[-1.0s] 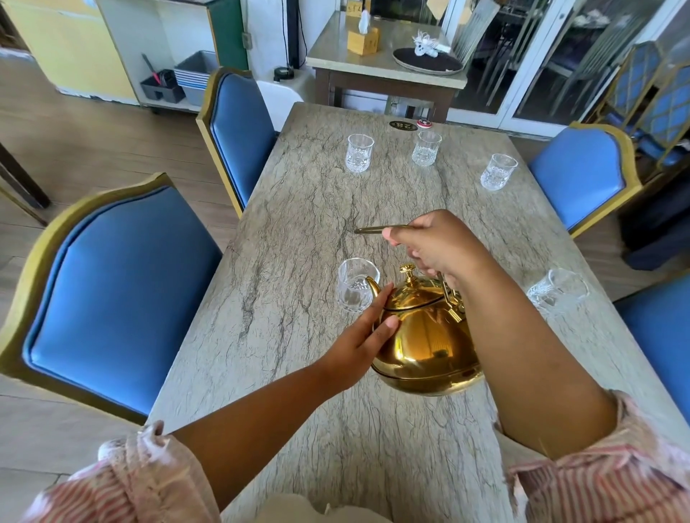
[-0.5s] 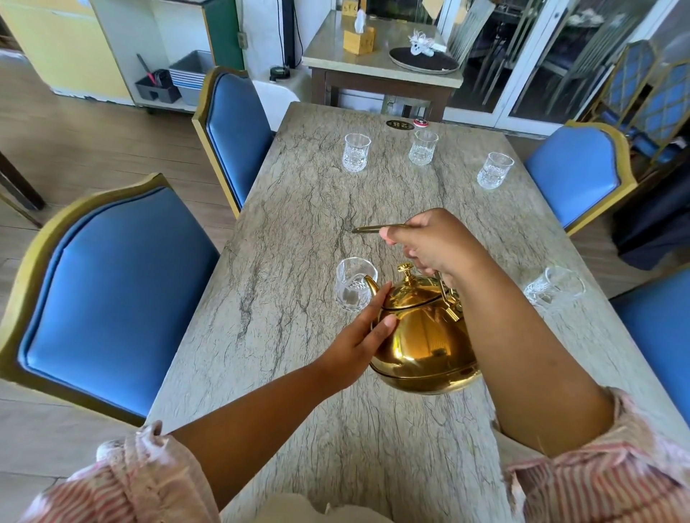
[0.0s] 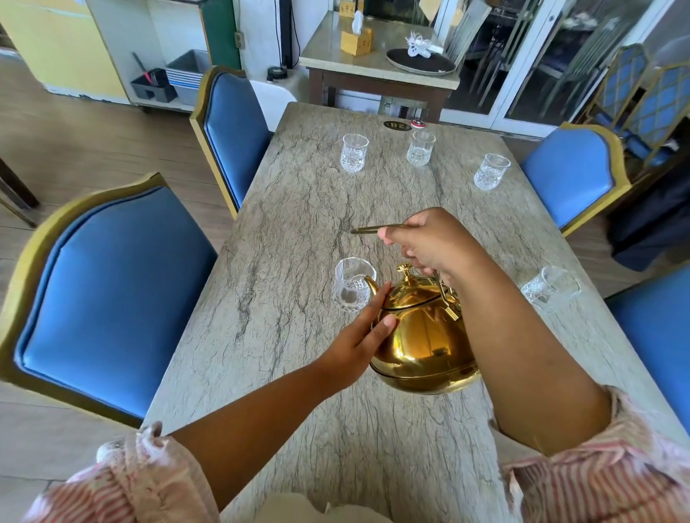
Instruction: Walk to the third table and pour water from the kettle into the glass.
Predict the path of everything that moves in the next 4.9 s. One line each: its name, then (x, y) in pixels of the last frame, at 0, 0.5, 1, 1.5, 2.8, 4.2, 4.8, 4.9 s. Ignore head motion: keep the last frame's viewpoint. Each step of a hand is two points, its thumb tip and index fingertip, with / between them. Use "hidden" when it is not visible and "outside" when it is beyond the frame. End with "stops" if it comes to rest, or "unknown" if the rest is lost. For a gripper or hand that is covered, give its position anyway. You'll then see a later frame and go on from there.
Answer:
gold metal kettle: (423, 335) (422, 338) (422, 351) (486, 422) outside outside outside outside
left hand: (391, 320)/(390, 284) (394, 322)/(393, 284) (399, 336)/(399, 292) (474, 415)/(476, 351) outside outside outside outside/(675, 220)
right hand: (379, 230)/(386, 244) (379, 233)/(387, 245) (402, 248)/(407, 264) (553, 325)/(557, 370) outside outside outside outside

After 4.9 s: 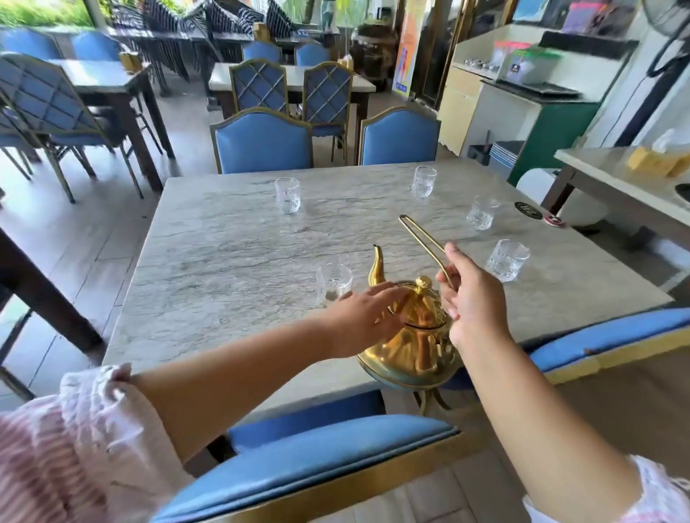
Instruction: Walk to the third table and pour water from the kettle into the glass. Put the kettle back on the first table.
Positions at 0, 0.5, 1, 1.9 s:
gold metal kettle: (412, 336) (436, 279) (415, 234) (415, 229)
left hand: (407, 316)/(411, 285) (434, 277)/(429, 250) (416, 234)/(407, 216) (405, 235)/(398, 211)
right hand: (448, 241)/(442, 276) (455, 215)/(448, 234) (428, 189)/(423, 202) (417, 190)/(414, 206)

